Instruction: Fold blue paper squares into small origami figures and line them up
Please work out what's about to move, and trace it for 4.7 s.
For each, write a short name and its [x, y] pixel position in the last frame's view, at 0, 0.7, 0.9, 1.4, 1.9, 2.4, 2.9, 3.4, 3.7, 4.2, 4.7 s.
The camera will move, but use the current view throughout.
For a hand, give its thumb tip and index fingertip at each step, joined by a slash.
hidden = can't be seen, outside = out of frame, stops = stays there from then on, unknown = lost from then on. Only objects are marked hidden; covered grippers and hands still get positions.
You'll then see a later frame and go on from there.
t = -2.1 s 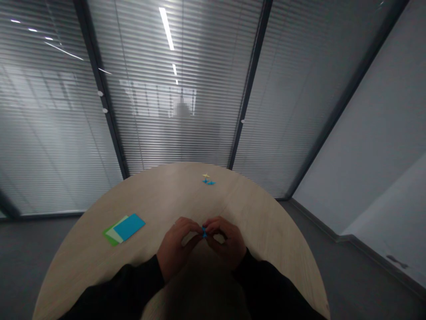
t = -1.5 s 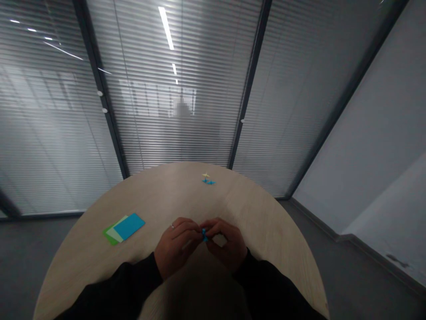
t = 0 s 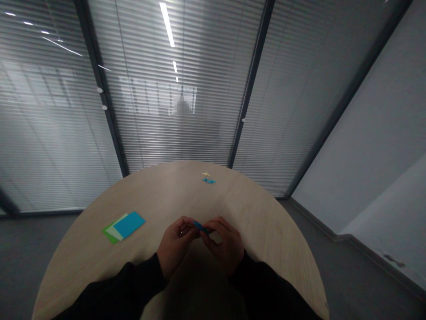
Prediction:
left hand: [200, 229]/[197, 226] [202, 229]/[199, 224] [201, 227]/[197, 222] [202, 228]/[202, 224] [203, 231]/[204, 228] [203, 231]/[205, 228] [204, 230]/[201, 230] [203, 229]/[203, 230] [204, 229]/[205, 232] [205, 231]/[205, 233] [201, 224]/[200, 226]

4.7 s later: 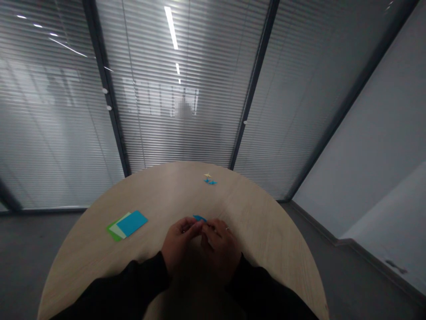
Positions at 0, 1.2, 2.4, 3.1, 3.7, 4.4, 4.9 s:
small folded blue paper: [200, 220] [201, 224] [204, 230] [202, 229] [201, 232] [202, 223] [200, 223]
left hand: [203, 224]/[201, 227] [203, 227]/[202, 228] [206, 232]/[205, 236] [207, 228]/[204, 234] [205, 229]/[201, 234] [205, 228]/[203, 232] [206, 229]/[206, 232]
right hand: [205, 232]/[198, 227] [205, 228]/[206, 229] [205, 234]/[209, 230] [203, 234]/[205, 234] [201, 235]/[203, 238] stops

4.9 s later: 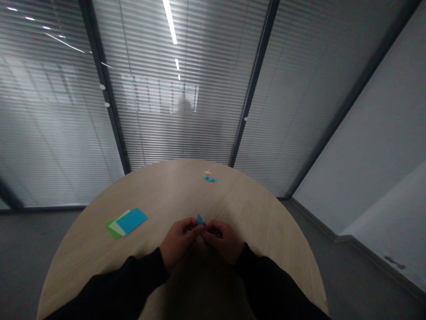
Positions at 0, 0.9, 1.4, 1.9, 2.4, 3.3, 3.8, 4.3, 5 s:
left hand: [206, 227]/[206, 229] [201, 220]/[200, 225] [201, 221]/[200, 226] [200, 219]/[200, 223] [201, 218]/[199, 223] [202, 221]/[202, 228] [204, 222]/[204, 229] [205, 229]/[205, 230] [204, 230]/[210, 226]
right hand: [201, 232]/[204, 236] [202, 230]/[206, 229] [199, 227]/[201, 230] [197, 229]/[201, 230] [203, 224]/[205, 227] [205, 226]/[207, 230] [207, 223]/[208, 227] [206, 229]/[203, 222] [205, 227]/[203, 224]

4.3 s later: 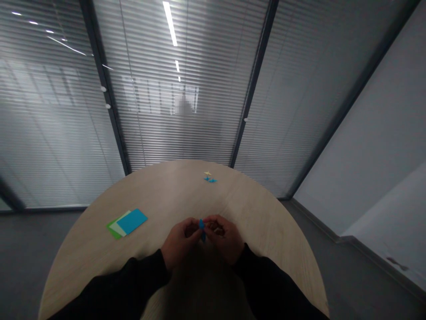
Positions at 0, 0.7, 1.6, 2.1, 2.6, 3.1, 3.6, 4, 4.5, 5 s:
small folded blue paper: [202, 228] [199, 227] [203, 224] [203, 223] [204, 220] [200, 215] [201, 219] [205, 221] [204, 224] [205, 220]
left hand: [205, 230]/[205, 231] [204, 230]/[210, 226] [204, 227]/[212, 221] [204, 227]/[212, 224] [206, 230]/[215, 225] [203, 224]/[210, 221] [202, 224]/[208, 235] [201, 224]/[204, 220] [200, 226]/[201, 221] [201, 227]/[202, 226]

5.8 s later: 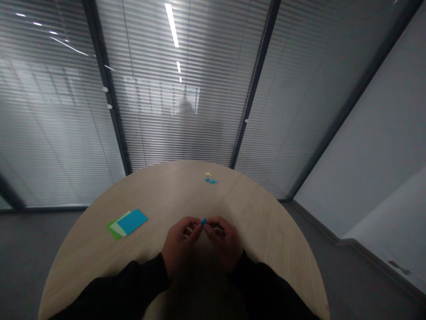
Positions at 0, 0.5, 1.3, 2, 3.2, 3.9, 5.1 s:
left hand: [202, 225]/[202, 226] [203, 226]/[204, 227] [203, 225]/[201, 228] [204, 227]/[205, 227] [202, 229]/[202, 229] [205, 227]/[204, 228] [204, 230]/[202, 235]

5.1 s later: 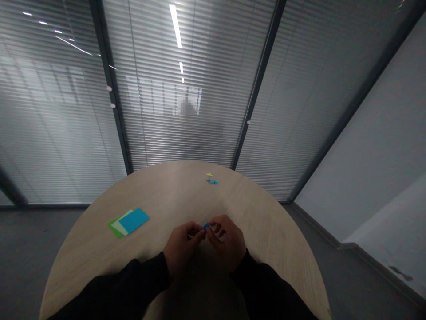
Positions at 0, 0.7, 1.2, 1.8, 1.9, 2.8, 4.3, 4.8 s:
left hand: [205, 231]/[204, 236] [205, 230]/[204, 235] [204, 228]/[203, 232] [204, 225]/[205, 231] [204, 225]/[204, 230] [204, 226]/[203, 231] [203, 228]/[201, 227] [202, 228]/[204, 223]
right hand: [208, 228]/[209, 226] [207, 231]/[206, 230] [206, 232]/[202, 233] [206, 233]/[202, 234] [206, 234]/[201, 234] [207, 228]/[207, 231] [209, 230]/[206, 226] [206, 229]/[205, 226]

